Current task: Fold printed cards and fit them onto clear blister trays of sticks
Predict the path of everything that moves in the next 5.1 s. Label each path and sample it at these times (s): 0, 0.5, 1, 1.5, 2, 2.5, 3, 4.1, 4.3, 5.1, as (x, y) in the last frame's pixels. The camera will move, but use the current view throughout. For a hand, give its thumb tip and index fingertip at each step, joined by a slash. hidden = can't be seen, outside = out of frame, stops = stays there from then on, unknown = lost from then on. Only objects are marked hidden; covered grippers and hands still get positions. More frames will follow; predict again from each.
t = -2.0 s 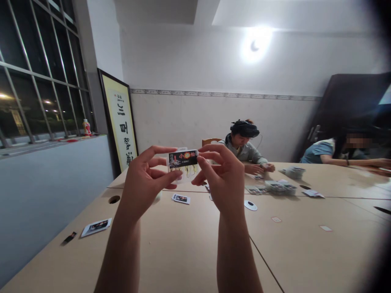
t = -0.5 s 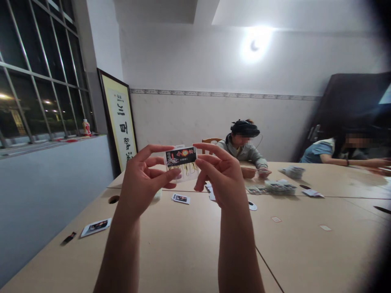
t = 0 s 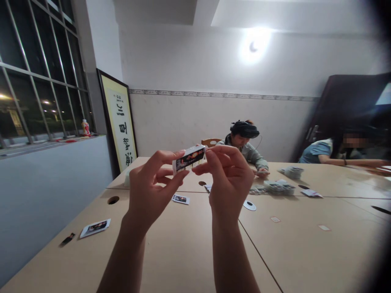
clear plastic tray of sticks: (189, 162) (197, 168) (198, 171) (198, 171) (198, 171) (198, 170) (201, 171) (205, 175) stops
black printed label: (191, 159) (198, 165) (199, 170) (199, 170) (199, 170) (199, 169) (203, 171) (207, 174) stops
left hand: (189, 174)/(182, 158) (190, 180)/(188, 164) (190, 181)/(192, 167) (188, 183)/(191, 168) (192, 182)/(192, 168) (190, 183)/(194, 165) (194, 183)/(204, 169) (198, 189)/(210, 179) (199, 189)/(210, 180) (199, 187)/(214, 176)
right hand: (207, 150)/(210, 152) (216, 154)/(219, 158) (219, 156)/(225, 166) (220, 157)/(229, 168) (216, 160)/(227, 165) (218, 159)/(224, 160) (224, 161)/(227, 161) (223, 161)/(231, 163) stops

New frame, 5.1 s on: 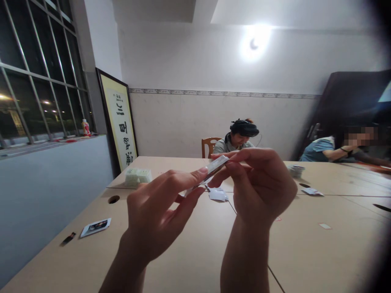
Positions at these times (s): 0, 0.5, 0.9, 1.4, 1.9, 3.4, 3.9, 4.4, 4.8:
clear plastic tray of sticks: (206, 174) (203, 173) (197, 171) (192, 163) (193, 164) (183, 163) (170, 157) (182, 166) (183, 166)
black printed label: (209, 173) (205, 172) (199, 167) (193, 160) (196, 160) (183, 163) (210, 172) (208, 162) (217, 159)
left hand: (198, 187)/(213, 176) (197, 183)/(206, 174) (195, 179)/(194, 166) (193, 172)/(185, 156) (192, 173)/(193, 150) (190, 166)/(191, 152) (178, 161)/(177, 155) (191, 168)/(179, 153) (192, 169)/(176, 153)
right hand: (224, 161)/(233, 162) (223, 158)/(227, 163) (217, 157)/(216, 164) (203, 155)/(211, 155) (207, 152)/(212, 157) (204, 161)/(197, 164) (218, 166)/(210, 168) (208, 155)/(206, 148) (214, 154)/(207, 148)

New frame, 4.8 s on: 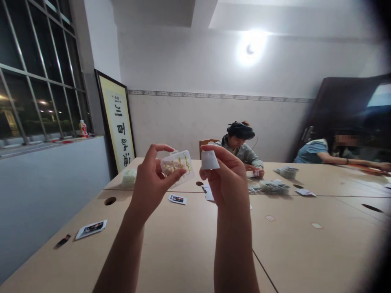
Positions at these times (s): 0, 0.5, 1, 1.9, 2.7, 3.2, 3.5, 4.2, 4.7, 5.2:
clear plastic tray of sticks: (177, 167) (178, 170) (180, 173) (174, 161) (173, 159) (174, 159) (175, 159) (179, 157) (181, 164) (182, 165)
black printed label: (210, 160) (203, 157) (201, 154) (182, 134) (179, 136) (183, 134) (185, 134) (190, 134) (189, 141) (186, 140)
left hand: (186, 170)/(171, 154) (186, 171)/(180, 156) (183, 167)/(176, 159) (167, 151)/(165, 153) (165, 150)/(162, 153) (166, 152)/(164, 155) (165, 154)/(164, 156) (168, 155)/(169, 159) (169, 154)/(167, 158) (177, 158)/(174, 160)
right hand: (207, 155)/(200, 149) (204, 152)/(205, 151) (207, 155)/(203, 154) (181, 160)/(176, 135) (180, 161)/(172, 135) (181, 160)/(178, 135) (180, 159)/(181, 134) (183, 157)/(186, 135) (182, 161)/(191, 146) (185, 163)/(186, 146)

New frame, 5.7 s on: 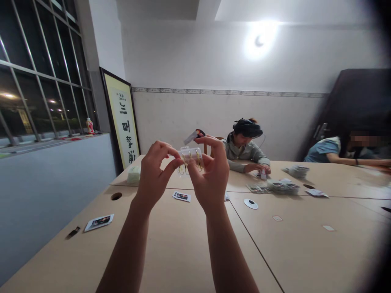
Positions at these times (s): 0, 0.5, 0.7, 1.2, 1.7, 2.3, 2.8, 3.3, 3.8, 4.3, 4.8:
clear plastic tray of sticks: (190, 160) (189, 160) (191, 161) (188, 161) (188, 162) (189, 161) (189, 164) (190, 213) outside stops
black printed label: (195, 136) (196, 136) (196, 135) (191, 141) (197, 140) (201, 139) (196, 140) (188, 146) (188, 155) (180, 159) (178, 159)
left hand: (185, 156)/(179, 161) (186, 159)/(176, 155) (186, 154)/(181, 153) (184, 151)/(179, 154) (182, 152)/(179, 155) (183, 153)/(180, 157) (179, 153)/(167, 151) (181, 150)/(172, 147) (175, 153)/(170, 151) (179, 155)/(177, 155) (178, 157)/(174, 156)
right hand: (193, 160)/(195, 143) (196, 161)/(195, 145) (196, 159)/(193, 146) (192, 160)/(191, 143) (192, 161)/(198, 139) (195, 160)/(203, 139) (196, 159)/(199, 147) (193, 156)/(198, 156) (188, 153)/(191, 150) (181, 157)/(186, 157) (178, 156)/(188, 156)

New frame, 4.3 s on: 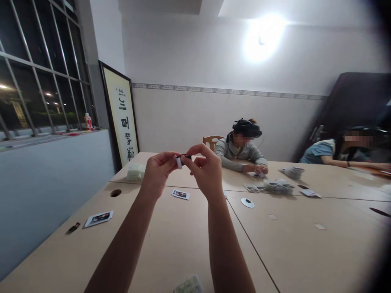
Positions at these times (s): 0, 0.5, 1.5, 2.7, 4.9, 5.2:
clear plastic tray of sticks: (188, 286) (188, 286) (188, 286) (188, 286) outside (191, 254)
black printed label: (182, 160) (177, 158) (179, 162) (156, 160) (73, 231) (73, 231)
left hand: (181, 155)/(179, 155) (180, 157)/(175, 156) (177, 164)/(168, 157) (167, 167)/(156, 165) outside/(196, 283) (191, 266)/(194, 245)
right hand: (183, 157)/(188, 157) (180, 156)/(189, 156) (185, 157)/(186, 159) (165, 172)/(169, 171) (188, 187)/(188, 185) (187, 189)/(188, 187)

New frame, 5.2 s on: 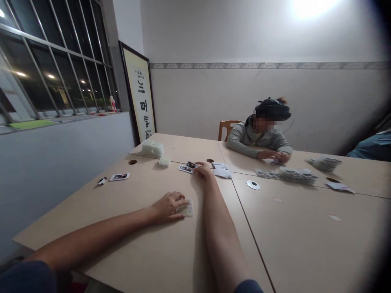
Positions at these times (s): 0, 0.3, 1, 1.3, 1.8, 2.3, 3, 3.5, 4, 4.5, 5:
clear plastic tray of sticks: (185, 208) (188, 197) (187, 185) stops
black printed card with white backing: (192, 165) (196, 160) (191, 179) stops
left hand: (184, 218)/(190, 205) (186, 204)/(190, 193) (189, 183)/(190, 175) (187, 182)/(189, 180) (189, 184)/(191, 180) (189, 183)/(192, 182) (187, 182)/(190, 183) (188, 183)/(190, 185) (187, 181)/(189, 183) (187, 184)/(188, 186) (186, 185)/(187, 187)
right hand: (193, 165)/(194, 164) (196, 164)/(197, 163) (194, 180)/(194, 181) (190, 182)/(193, 187) (190, 183)/(191, 186) stops

